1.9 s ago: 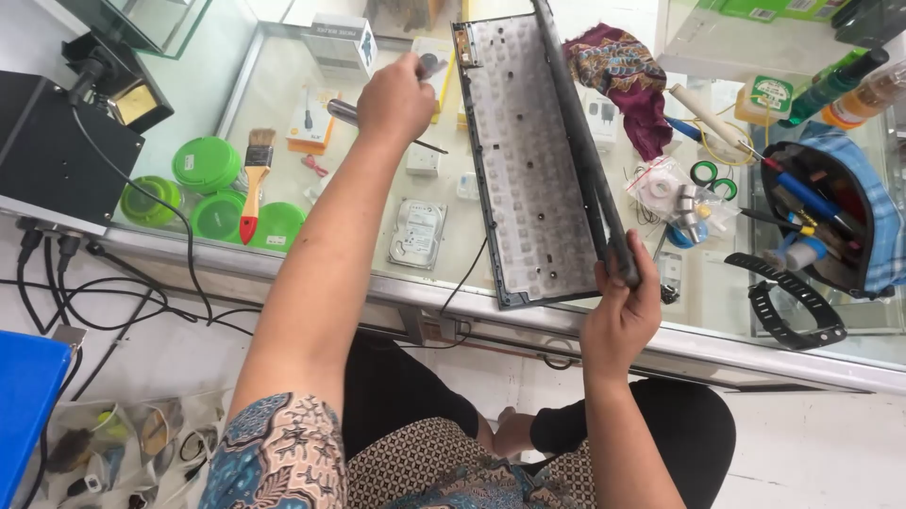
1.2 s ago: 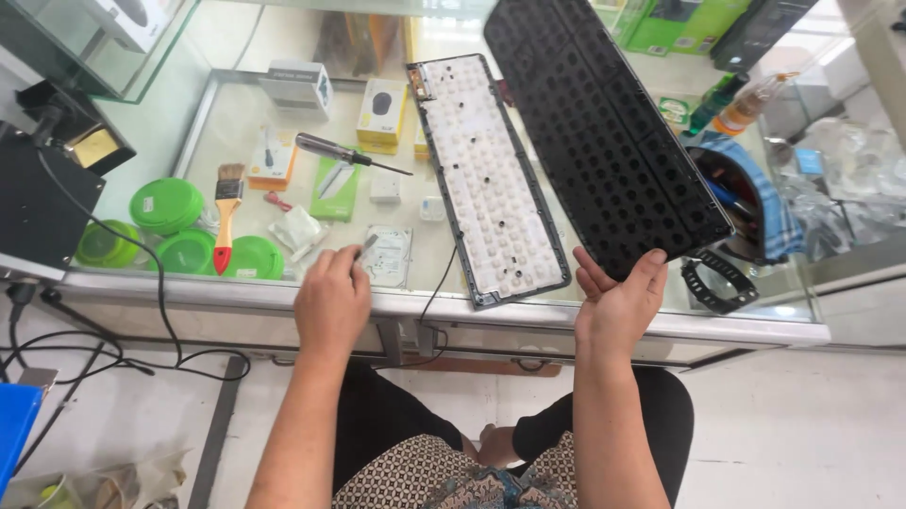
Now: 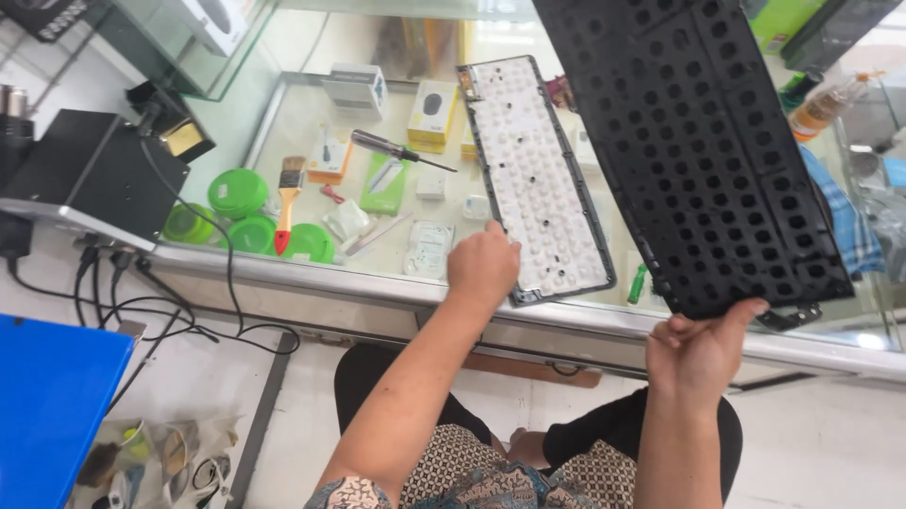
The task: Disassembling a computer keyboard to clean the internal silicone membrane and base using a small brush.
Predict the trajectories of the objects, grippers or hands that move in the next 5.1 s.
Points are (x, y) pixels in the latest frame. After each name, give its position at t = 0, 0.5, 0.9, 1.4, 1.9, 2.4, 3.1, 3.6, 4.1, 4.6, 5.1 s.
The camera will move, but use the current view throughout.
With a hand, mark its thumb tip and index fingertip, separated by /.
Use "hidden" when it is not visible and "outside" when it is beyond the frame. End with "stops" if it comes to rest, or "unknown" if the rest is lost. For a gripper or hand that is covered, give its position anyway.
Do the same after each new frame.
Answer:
black keyboard top shell with keys: (694, 141) (678, 144) (649, 142) (562, 166) (537, 183) (506, 190) (505, 172) (504, 170) (515, 116) (550, 257) (542, 260)
keyboard base with circuit sheet: (535, 178) (504, 169) (319, 154) (286, 168) stops
white silicone membrane: (535, 178) (504, 169) (319, 154) (286, 168) stops
left hand: (516, 244)/(494, 243) (447, 229)/(447, 215) (263, 231)/(259, 208) (225, 223)/(230, 205) (245, 222)/(238, 199) (509, 263)/(498, 237) (471, 250)/(464, 221) (482, 256)/(469, 221) (450, 217)/(449, 160) (454, 294)/(500, 292) (444, 275)/(471, 252)
right hand: (760, 307)/(722, 272) (762, 315)/(719, 282) (738, 308)/(700, 270) (653, 296)/(626, 286) (623, 294)/(587, 289) (593, 311)/(558, 304) (567, 334)/(580, 298) (557, 339)/(571, 314) (562, 339)/(547, 334) (766, 336)/(700, 306) (713, 338)/(690, 320)

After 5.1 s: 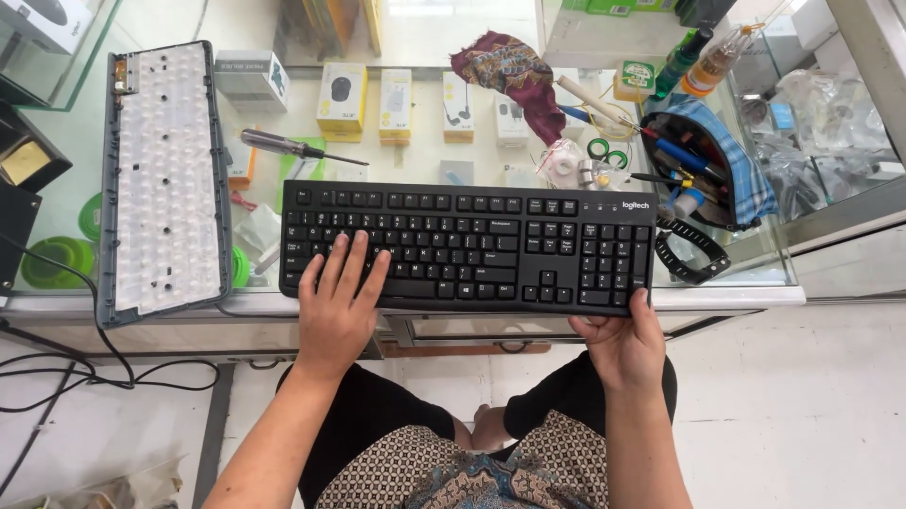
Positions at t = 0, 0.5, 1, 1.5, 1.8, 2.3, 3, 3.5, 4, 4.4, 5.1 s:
black keyboard top shell with keys: (470, 246) (538, 170) (393, 160) (418, 189) (387, 177) (382, 128) (430, 148) (417, 147) (403, 144) stops
keyboard base with circuit sheet: (164, 181) (164, 181) (164, 181) (164, 181) (164, 181) (164, 181) (164, 181) (164, 181) (164, 181) (164, 181) (185, 179)
white silicone membrane: (164, 181) (164, 181) (164, 181) (164, 181) (164, 181) (164, 181) (164, 181) (164, 181) (164, 181) (164, 181) (184, 179)
left hand: (367, 278)/(390, 251) (310, 277)/(344, 236) (370, 259)/(368, 234) (389, 278)/(385, 248) (370, 257)/(354, 212) (405, 217)/(374, 158) (418, 258)/(399, 210) (317, 306)/(316, 278) (383, 270)/(363, 245) (214, 244)/(203, 227) (126, 251)/(140, 268)
right hand: (643, 299)/(620, 284) (730, 336)/(674, 234) (498, 311)/(468, 286) (510, 312)/(484, 285) (517, 309)/(477, 287) (435, 353)/(444, 285) (464, 274)/(494, 226) (450, 268)/(490, 244) (453, 273)/(477, 242) (467, 256)/(480, 229) (459, 255)/(472, 232)

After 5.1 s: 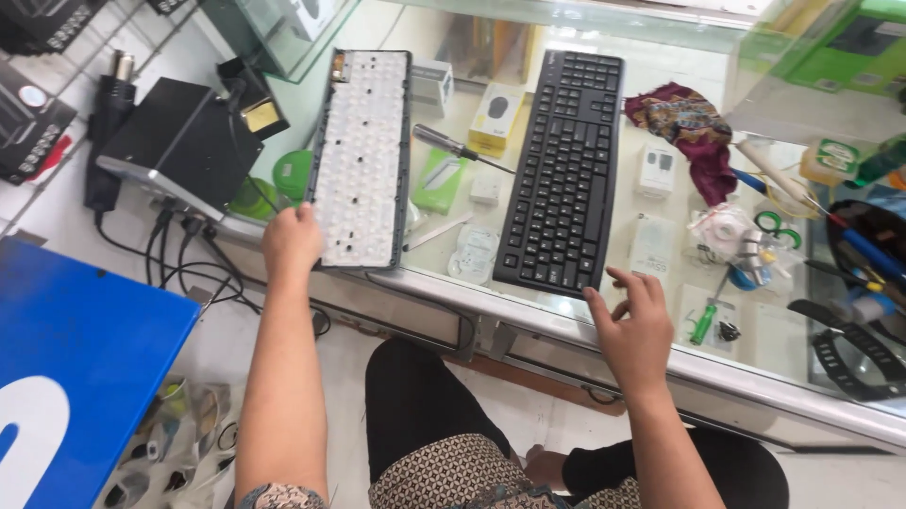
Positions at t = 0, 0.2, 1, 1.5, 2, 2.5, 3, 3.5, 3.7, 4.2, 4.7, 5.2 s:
black keyboard top shell with keys: (562, 171) (562, 171) (481, 166) (492, 162) (506, 157) stops
keyboard base with circuit sheet: (361, 158) (345, 145) (314, 167) (461, 163) (438, 153) stops
white silicone membrane: (361, 158) (345, 145) (315, 167) (459, 163) (438, 153) (441, 154) (442, 154) (443, 145) (439, 138) (444, 109) (428, 30) (409, 91)
left hand: (303, 205)/(305, 221) (294, 215)/(302, 226) (275, 277)/(285, 275) (387, 252)/(394, 247) (368, 200)/(370, 209) (421, 243)/(417, 239) (427, 262)/(430, 253) (390, 195)/(392, 177) (379, 161)/(375, 144) (373, 79)/(381, 73) outside outside
right hand: (590, 289)/(609, 271) (579, 293)/(599, 269) (445, 282)/(469, 236) (505, 247)/(508, 221) (555, 259)/(563, 243) (555, 259)/(561, 244) (559, 260)/(558, 251) stops

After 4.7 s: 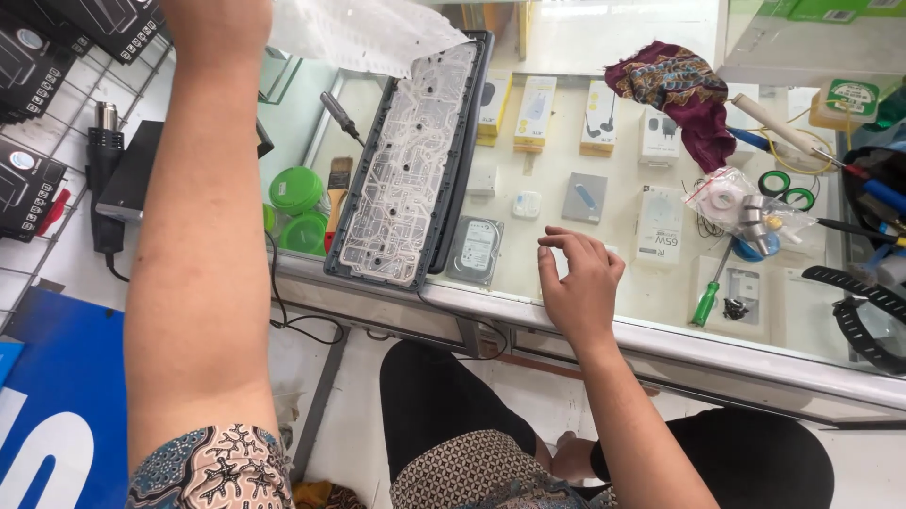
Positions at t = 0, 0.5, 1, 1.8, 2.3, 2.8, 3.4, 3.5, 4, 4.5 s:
white silicone membrane: (368, 35) (353, 101) (396, 201) (523, 219) (574, 293) (653, 422) (618, 263) (592, 245) (572, 258) (573, 273)
left hand: (292, 4)/(297, 2) outside/(285, 8) (360, 287)/(370, 275) (446, 350)/(460, 345) (562, 348)/(587, 373) (535, 338)/(547, 337) (508, 138)/(519, 122) (504, 153)/(514, 132) (547, 295)/(561, 275) (584, 180)/(592, 156)
right hand: (542, 248)/(538, 242) (542, 246)/(538, 243) (534, 249)/(532, 239) (624, 280)/(610, 273) (690, 322)/(660, 318) (552, 463)/(547, 448) (741, 389)/(691, 347) (664, 364)/(629, 344) (579, 394)/(555, 377) (588, 399)/(567, 391)

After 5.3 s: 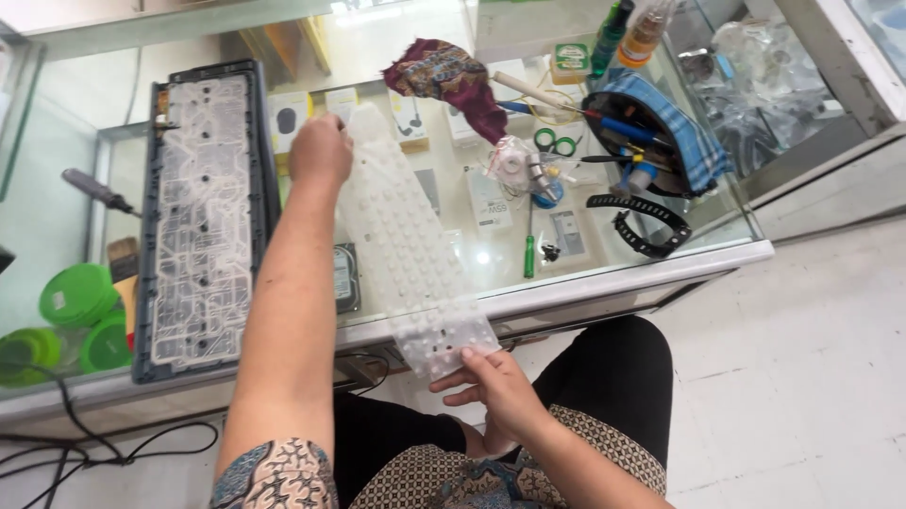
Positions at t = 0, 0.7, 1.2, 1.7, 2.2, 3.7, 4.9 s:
white silicone membrane: (408, 240) (395, 209) (387, 208) stops
small paintbrush with red-tipped handle: (126, 287) (126, 287) (126, 287) (126, 287) (126, 275) (414, 300) (405, 308)
left hand: (343, 137)/(341, 139) (385, 234)/(379, 217) (424, 350)/(418, 301) (337, 314)/(332, 283) (124, 301)/(96, 286) (423, 293)/(411, 303) (413, 308)/(405, 315)
right hand: (460, 352)/(437, 361) (475, 332)/(468, 310) (460, 331)/(452, 315) (485, 321)/(481, 324) (437, 325)/(440, 280) (433, 338)/(426, 264) (449, 348)/(433, 258)

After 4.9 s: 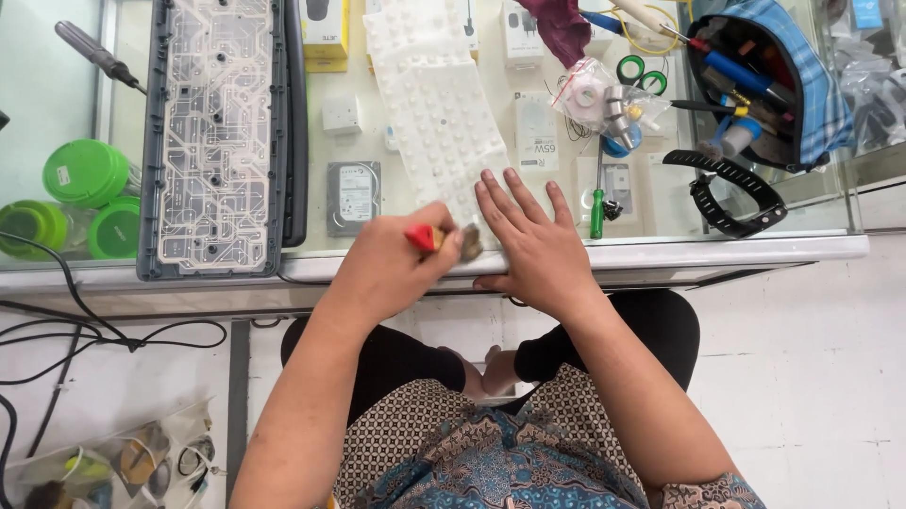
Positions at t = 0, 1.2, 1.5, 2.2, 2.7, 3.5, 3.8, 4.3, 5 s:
white silicone membrane: (439, 116) (439, 116) (439, 116) (439, 116) (439, 116) (439, 116) (430, 132) (421, 112) (421, 112)
small paintbrush with red-tipped handle: (443, 240) (456, 189) (485, 183) (434, 146) (462, 236) (354, 265) (393, 274) (373, 259) (421, 230)
left hand: (454, 243)/(442, 248) (469, 201)/(466, 193) (490, 181)/(482, 174) (456, 165)/(459, 156) (462, 232)/(466, 216) (391, 256)/(389, 257) (415, 271)/(415, 259) (381, 245)/(392, 243) (437, 223)/(431, 230)
right hand: (478, 288)/(477, 187) (503, 306)/(504, 253) (503, 303)/(504, 250) (503, 301)/(503, 251) (504, 299)/(503, 250) (501, 300)/(500, 251) (500, 314)/(494, 271) (435, 196)/(429, 145) (429, 159)/(430, 107)

